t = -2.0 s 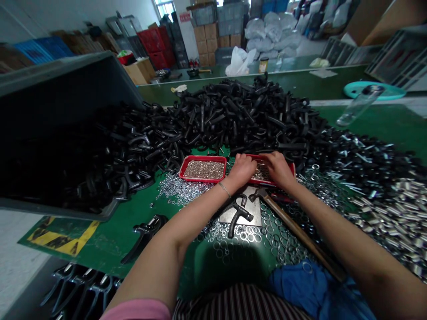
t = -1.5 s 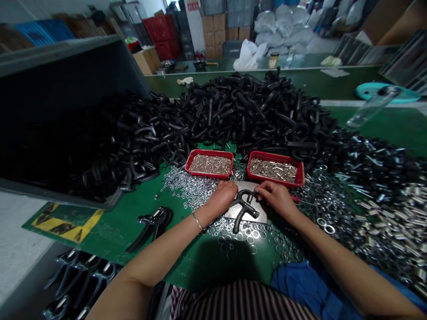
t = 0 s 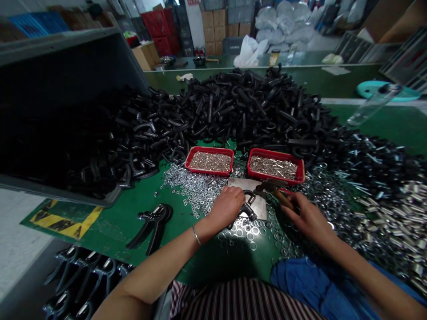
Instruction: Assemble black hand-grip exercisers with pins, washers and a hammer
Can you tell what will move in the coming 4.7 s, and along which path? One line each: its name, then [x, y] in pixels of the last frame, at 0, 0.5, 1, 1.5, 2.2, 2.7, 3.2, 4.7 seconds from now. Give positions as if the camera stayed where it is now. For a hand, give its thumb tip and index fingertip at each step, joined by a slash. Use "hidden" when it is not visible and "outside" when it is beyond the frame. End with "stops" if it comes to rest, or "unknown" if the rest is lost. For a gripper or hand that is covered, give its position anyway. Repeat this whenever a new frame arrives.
black hand-grip exerciser: [247, 206] [247, 205] [246, 202] [247, 201] [244, 198] stops
wooden-handled hammer: [294, 212] [292, 211] [283, 222] [321, 244] hidden hidden hidden hidden
red-handled screwdriver: [291, 194] [291, 194] [291, 194] [291, 194] [266, 178] [259, 179] [246, 182] [259, 179]
left hand: [244, 200]/[244, 202] [245, 212]/[241, 188] [247, 211]/[237, 183] [241, 196]/[238, 183] [242, 203]/[237, 192] stops
right hand: [283, 207]/[284, 201] [277, 210]/[274, 204] [270, 214]/[266, 209] [303, 205]/[299, 203] [259, 181]/[261, 182] [252, 182]/[253, 182] [239, 186]/[241, 187] [252, 183]/[253, 183]

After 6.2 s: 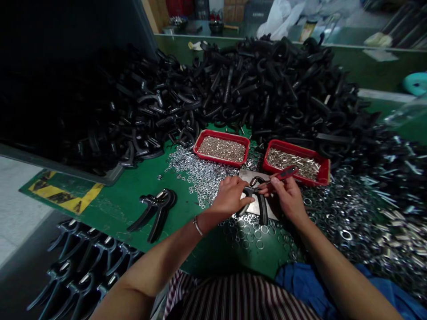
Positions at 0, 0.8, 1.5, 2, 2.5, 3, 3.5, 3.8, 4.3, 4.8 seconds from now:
red-handled screwdriver: [281, 176] [290, 171] hidden hidden hidden hidden hidden hidden [296, 196] [296, 196]
left hand: [253, 200]/[249, 187] [254, 200]/[250, 186] [215, 147]/[216, 144] [216, 145]/[216, 146] [219, 147]/[221, 147] [256, 191]/[254, 191] [255, 193]/[253, 195] [253, 195]/[258, 193] [221, 149]/[223, 151] [220, 149]/[220, 151]
right hand: [273, 180]/[271, 179] [287, 183]/[283, 183] [296, 198]/[288, 197] [285, 197]/[281, 201] [229, 147]/[230, 149] [229, 145]/[227, 146] [228, 145]/[226, 145] [248, 155]/[245, 156] [258, 193]/[258, 193] [258, 196]/[256, 196]

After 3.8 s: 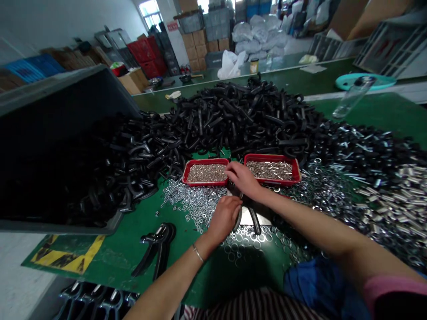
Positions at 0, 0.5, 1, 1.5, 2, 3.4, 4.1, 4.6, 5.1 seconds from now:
wooden-handled hammer: hidden hidden hidden hidden hidden hidden [328, 237] [280, 215] [293, 215]
left hand: [240, 207]/[245, 204] [206, 173]/[208, 174] [205, 174]/[206, 175] [203, 174]/[204, 174] [204, 172]/[206, 174] [196, 167]/[196, 168] [194, 166]/[194, 167] [218, 191]/[217, 190] [241, 187]/[242, 189]
right hand: [226, 174]/[225, 175] [244, 204]/[244, 205] [245, 206]/[245, 207] [253, 210]/[242, 203] [246, 205]/[244, 205] [253, 214]/[239, 206] [304, 230]/[308, 228] [260, 208]/[262, 210] [275, 199]/[275, 208]

